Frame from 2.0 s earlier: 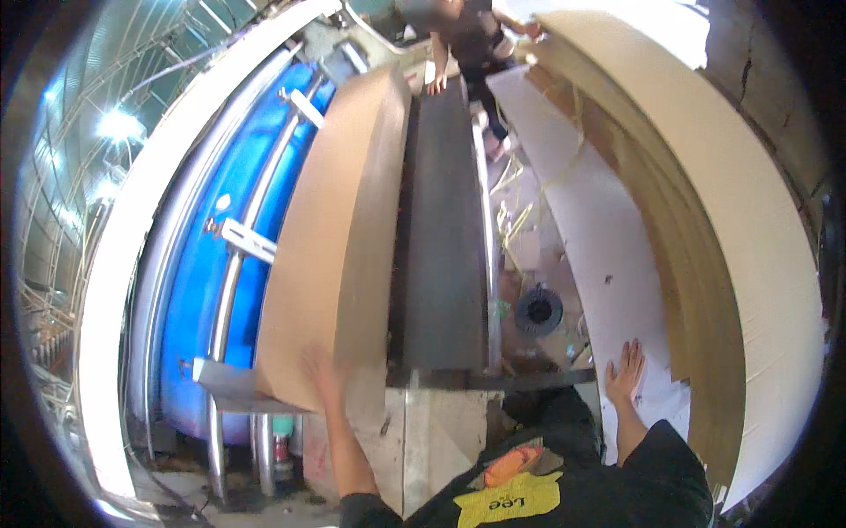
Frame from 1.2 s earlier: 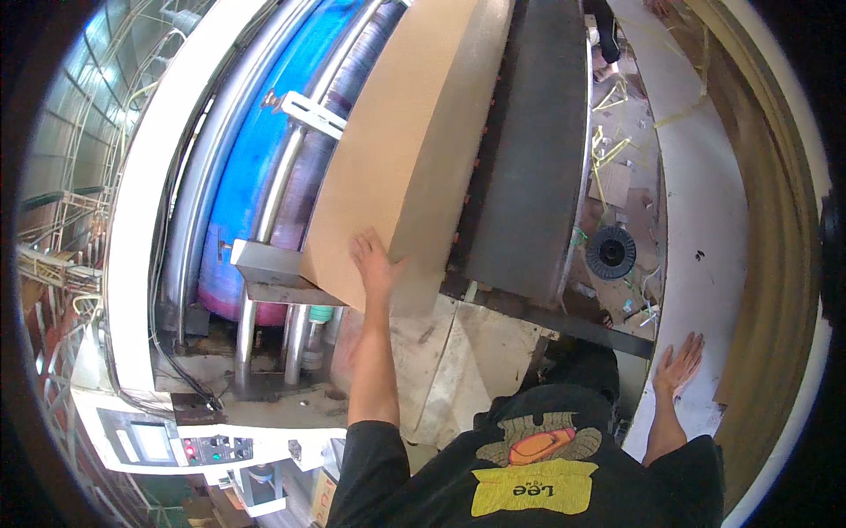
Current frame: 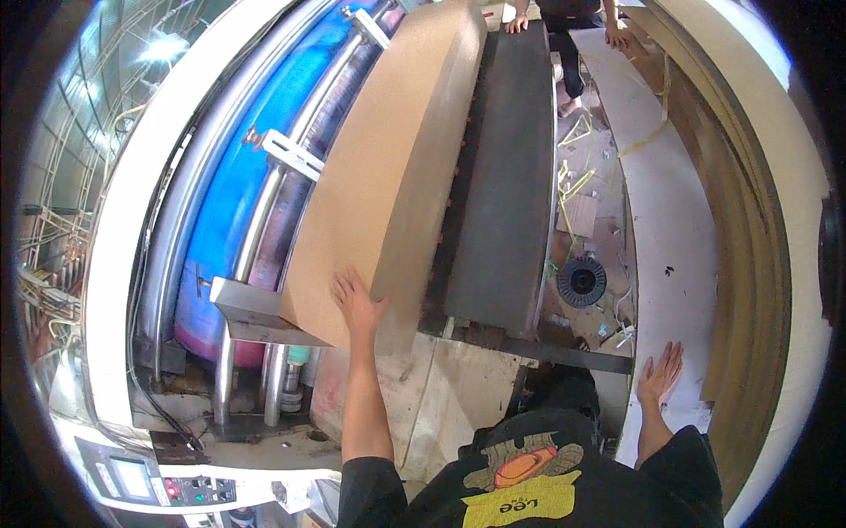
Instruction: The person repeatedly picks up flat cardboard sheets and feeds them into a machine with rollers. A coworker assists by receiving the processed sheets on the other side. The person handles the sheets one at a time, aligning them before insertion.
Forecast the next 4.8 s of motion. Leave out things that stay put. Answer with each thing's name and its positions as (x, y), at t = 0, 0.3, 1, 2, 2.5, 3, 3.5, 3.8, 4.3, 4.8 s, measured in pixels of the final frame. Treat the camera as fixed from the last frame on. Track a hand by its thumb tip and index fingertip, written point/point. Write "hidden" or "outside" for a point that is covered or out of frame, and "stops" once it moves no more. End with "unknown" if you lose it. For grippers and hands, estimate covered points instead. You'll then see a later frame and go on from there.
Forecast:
left hand: (386, 298)/(346, 266) (388, 298)/(347, 267) (395, 296)/(358, 267) (399, 286)/(363, 260) (385, 264)/(366, 251) (399, 278)/(366, 256) (403, 287)/(364, 262) stops
right hand: (653, 360)/(672, 342) (653, 361)/(672, 342) (658, 354)/(674, 337) (627, 328)/(631, 307) (598, 308)/(593, 289) (611, 311)/(614, 291) (632, 332)/(643, 313) (631, 339)/(643, 320) (634, 350)/(645, 332) (660, 350)/(677, 335)

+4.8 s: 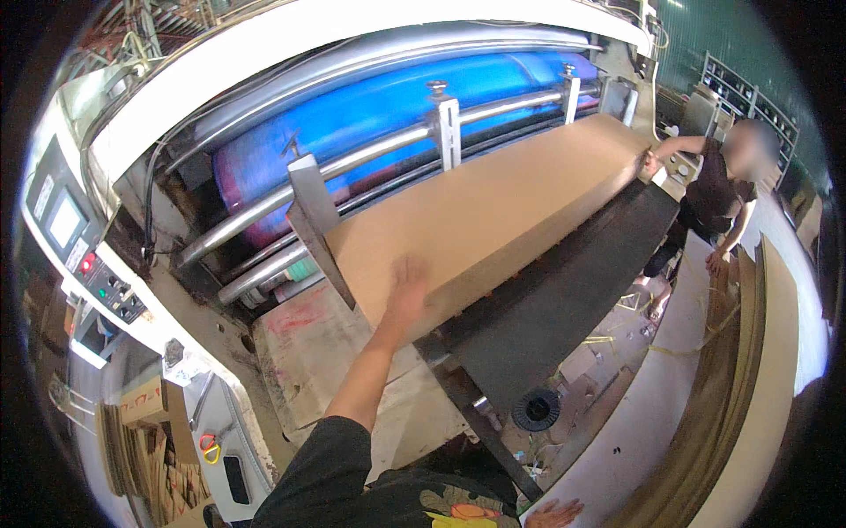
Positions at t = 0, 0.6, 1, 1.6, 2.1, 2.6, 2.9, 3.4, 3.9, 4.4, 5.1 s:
bundle of long brown cardboard sheets: (773, 363) (773, 363) (773, 363) outside outside outside outside (686, 509) (683, 471) (660, 480) (538, 357)
left hand: (433, 307)/(425, 262) (412, 290)/(412, 256) (420, 280)/(416, 240) (451, 308)/(451, 269) (518, 354)/(528, 318) outside outside outside outside outside (450, 413)/(456, 360)

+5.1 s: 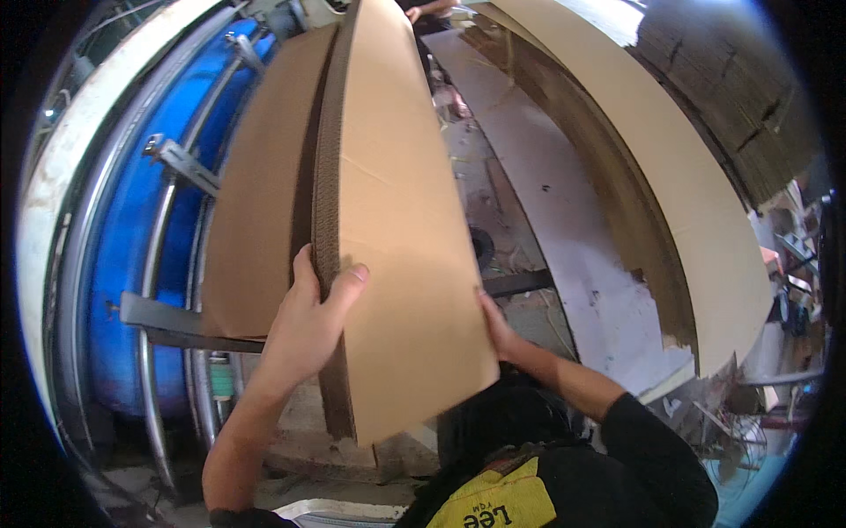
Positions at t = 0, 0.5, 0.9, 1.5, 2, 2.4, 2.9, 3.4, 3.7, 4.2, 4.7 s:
bundle of long brown cardboard sheets: (390, 191) (357, 147) (332, 215) (355, 247) (360, 240) (361, 237) (367, 244) (368, 178) (358, 164) (320, 173) (302, 145)
left hand: (367, 274)/(333, 254) (382, 310)/(315, 250) (393, 385)/(270, 341) (428, 344)/(345, 428) (431, 343)/(350, 416) (436, 342)/(354, 400) (438, 357)/(370, 398) (431, 402)/(420, 395) (412, 409)/(393, 417) (295, 421)/(285, 426) (255, 336)/(262, 328)
right hand: (483, 287)/(456, 299) (431, 267)/(430, 273) (308, 212)/(313, 197) (321, 224)/(308, 200) (323, 231)/(311, 203) (320, 233)/(310, 205) (323, 240)/(313, 210) (359, 162)/(355, 127) (433, 217)/(422, 231) (406, 230)/(378, 253) (379, 187)/(372, 204)

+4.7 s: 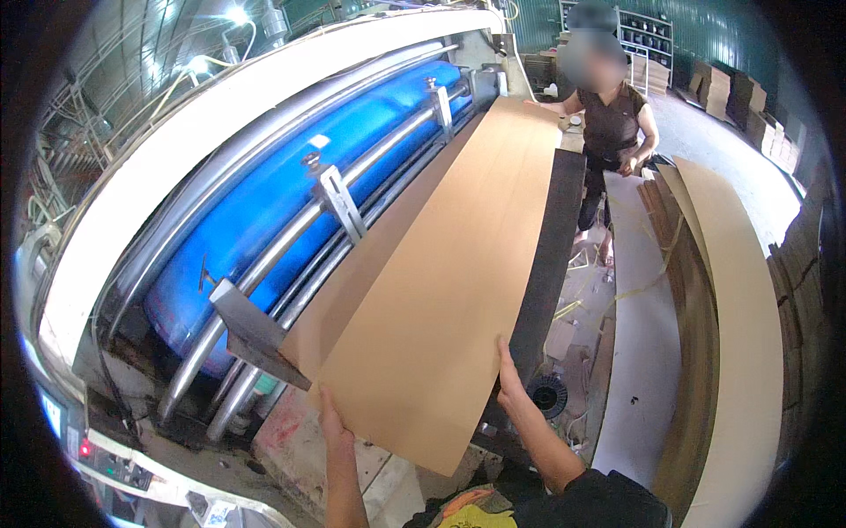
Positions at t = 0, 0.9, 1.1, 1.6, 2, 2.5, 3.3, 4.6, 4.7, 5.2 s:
bundle of long brown cardboard sheets: (456, 257) (366, 275) (383, 272) (377, 275) (379, 289) (354, 280) (363, 268) (473, 257) stops
left hand: (322, 389)/(332, 381) (270, 357)/(279, 342) (330, 432)/(339, 430) (370, 475)/(368, 475) (353, 477)/(352, 476) (323, 412)/(312, 401) (342, 398)/(321, 383) (352, 382)/(340, 368) (354, 376)/(342, 364) (445, 373)/(419, 349)
right hand: (502, 339)/(487, 342) (436, 288)/(430, 299) (424, 303)/(433, 319) (409, 326)/(424, 306) (418, 311)/(436, 295) (425, 337)/(438, 320) (408, 330)/(432, 312) (559, 486)/(563, 478) (584, 487)/(588, 478) outside/(699, 527)

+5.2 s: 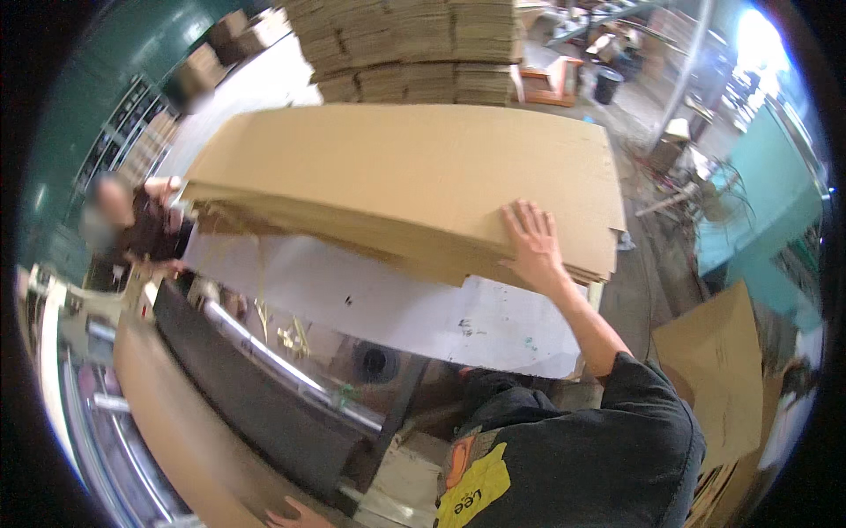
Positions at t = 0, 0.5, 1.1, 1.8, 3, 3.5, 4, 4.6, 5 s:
bundle of long brown cardboard sheets: (410, 172) (410, 172) (410, 172) (410, 172) (410, 172) (391, 169) (375, 209) (385, 207) (377, 204)
left hand: (287, 496)/(271, 511) outside outside outside outside outside (301, 526)/outside (470, 343)/(468, 333) (470, 340)/(469, 332)
right hand: (504, 265)/(505, 211) (516, 255)/(517, 189) (530, 234)/(520, 177) (517, 250)/(519, 186) (567, 204)/(591, 179) (614, 192)/(600, 195) (605, 285)/(586, 282) (634, 239)/(627, 230) (567, 178)/(581, 183)

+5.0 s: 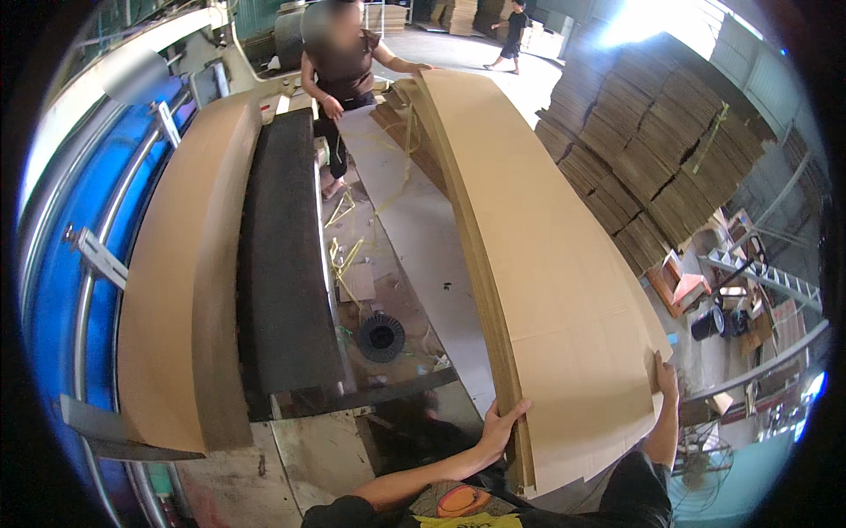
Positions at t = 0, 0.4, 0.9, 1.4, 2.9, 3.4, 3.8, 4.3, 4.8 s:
bundle of long brown cardboard sheets: (535, 251) (533, 274) (536, 293) (522, 276) (481, 291) (454, 259) (428, 268) (267, 287) (266, 291)
left hand: (526, 401)/(520, 395) (513, 405)/(507, 397) (495, 403)/(504, 401) (502, 399)/(496, 397) (441, 392)/(452, 389) (422, 394)/(429, 390) (404, 388)/(408, 392) (226, 397)/(182, 345) (279, 426)/(212, 378)
right hand: (652, 360)/(653, 373) (656, 362)/(645, 374) (647, 375)/(639, 387) (633, 386)/(625, 395) (608, 385)/(587, 387) (576, 352)/(561, 351) (555, 359)/(541, 352) (341, 404)/(318, 407) (328, 411)/(328, 407)

